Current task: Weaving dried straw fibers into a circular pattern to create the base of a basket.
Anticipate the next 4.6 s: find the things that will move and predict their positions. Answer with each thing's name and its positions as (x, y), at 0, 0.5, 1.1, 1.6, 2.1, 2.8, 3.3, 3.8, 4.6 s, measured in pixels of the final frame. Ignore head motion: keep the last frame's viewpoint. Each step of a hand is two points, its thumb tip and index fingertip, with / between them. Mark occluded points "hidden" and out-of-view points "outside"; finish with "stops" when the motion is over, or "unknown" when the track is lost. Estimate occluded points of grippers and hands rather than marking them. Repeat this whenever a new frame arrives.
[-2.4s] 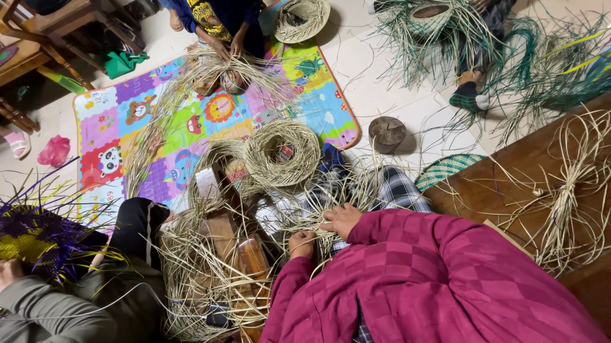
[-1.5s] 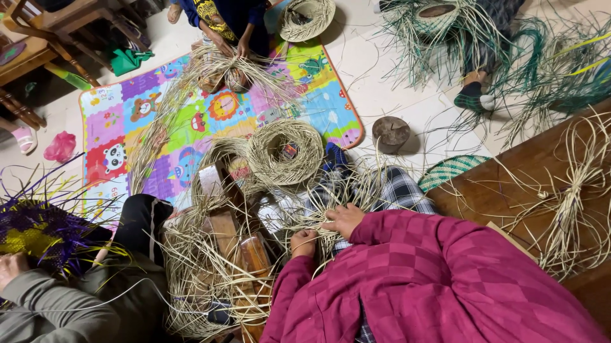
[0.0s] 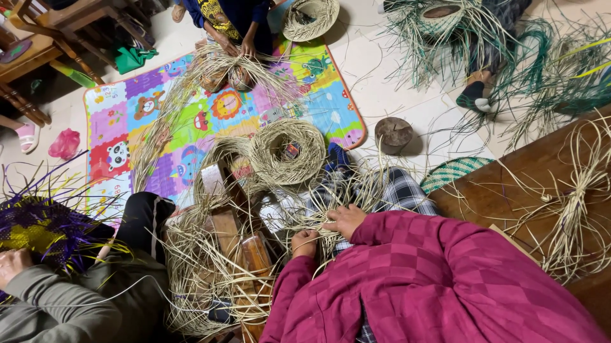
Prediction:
right hand: (336, 227)/(323, 227) (336, 227)/(323, 227) (337, 226)/(322, 227) (337, 226)/(322, 227) (337, 226)/(323, 227) (338, 227)/(323, 227) (342, 226)/(326, 227) (352, 189)/(337, 186) (322, 232)/(330, 229)

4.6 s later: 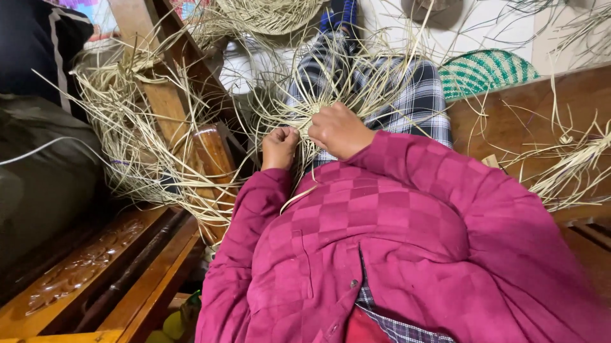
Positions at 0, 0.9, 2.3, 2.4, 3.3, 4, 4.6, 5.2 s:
right hand: (309, 137)/(320, 136) (315, 133)/(309, 133) (317, 137)/(322, 135) (318, 135)/(321, 136) (309, 135)/(318, 139) (316, 143)/(317, 138) (309, 139)/(312, 138) (297, 123)/(299, 122)

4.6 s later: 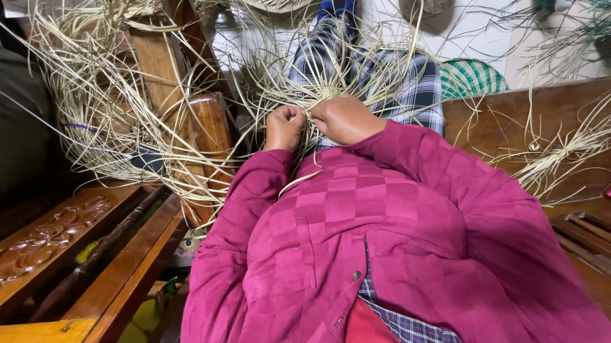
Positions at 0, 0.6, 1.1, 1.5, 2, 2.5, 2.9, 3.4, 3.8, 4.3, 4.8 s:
right hand: (315, 121)/(317, 121) (303, 103)/(303, 102) (301, 98)/(305, 99) (314, 83)/(310, 85) (303, 105)/(298, 106) (299, 108)/(303, 107) (303, 114)/(311, 114) (307, 116)/(309, 117) (306, 121)/(310, 119) (315, 127)/(317, 124) (310, 144)/(307, 133)

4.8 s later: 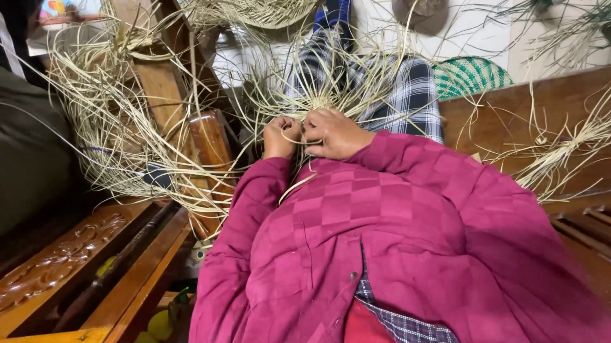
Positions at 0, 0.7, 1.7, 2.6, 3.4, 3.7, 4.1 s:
partly woven straw basket base: (319, 108) (316, 112) (317, 113) (319, 112) (317, 114) (320, 120) (318, 120)
right hand: (307, 151)/(303, 140) (310, 129)/(315, 127) (310, 130)/(318, 131) (308, 126)/(320, 134) (305, 122)/(297, 124) (303, 105)/(295, 104) (303, 121)/(301, 122)

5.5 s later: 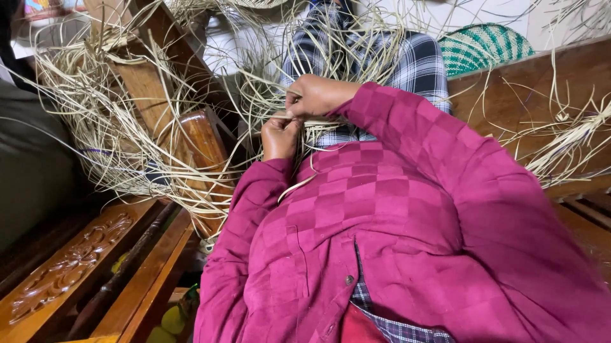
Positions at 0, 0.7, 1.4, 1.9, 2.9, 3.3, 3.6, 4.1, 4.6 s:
partly woven straw basket base: (317, 112) (316, 106) (315, 102) (313, 103) (311, 104) (309, 94) (304, 94) (308, 105) (312, 96)
left hand: (303, 117)/(302, 119) (304, 115)/(302, 120) (300, 111)/(297, 118) (300, 112)/(298, 120) (305, 114)/(298, 117) (301, 101)/(296, 107) (301, 103)/(299, 109) (299, 105)/(297, 102) (301, 105)/(297, 109)
right hand: (291, 119)/(294, 118) (309, 130)/(317, 129) (316, 115)/(316, 113) (310, 120)/(314, 117) (305, 126)/(316, 127) (306, 124)/(312, 126) (307, 116)/(304, 117) (296, 129)/(293, 127) (312, 106)/(308, 79)

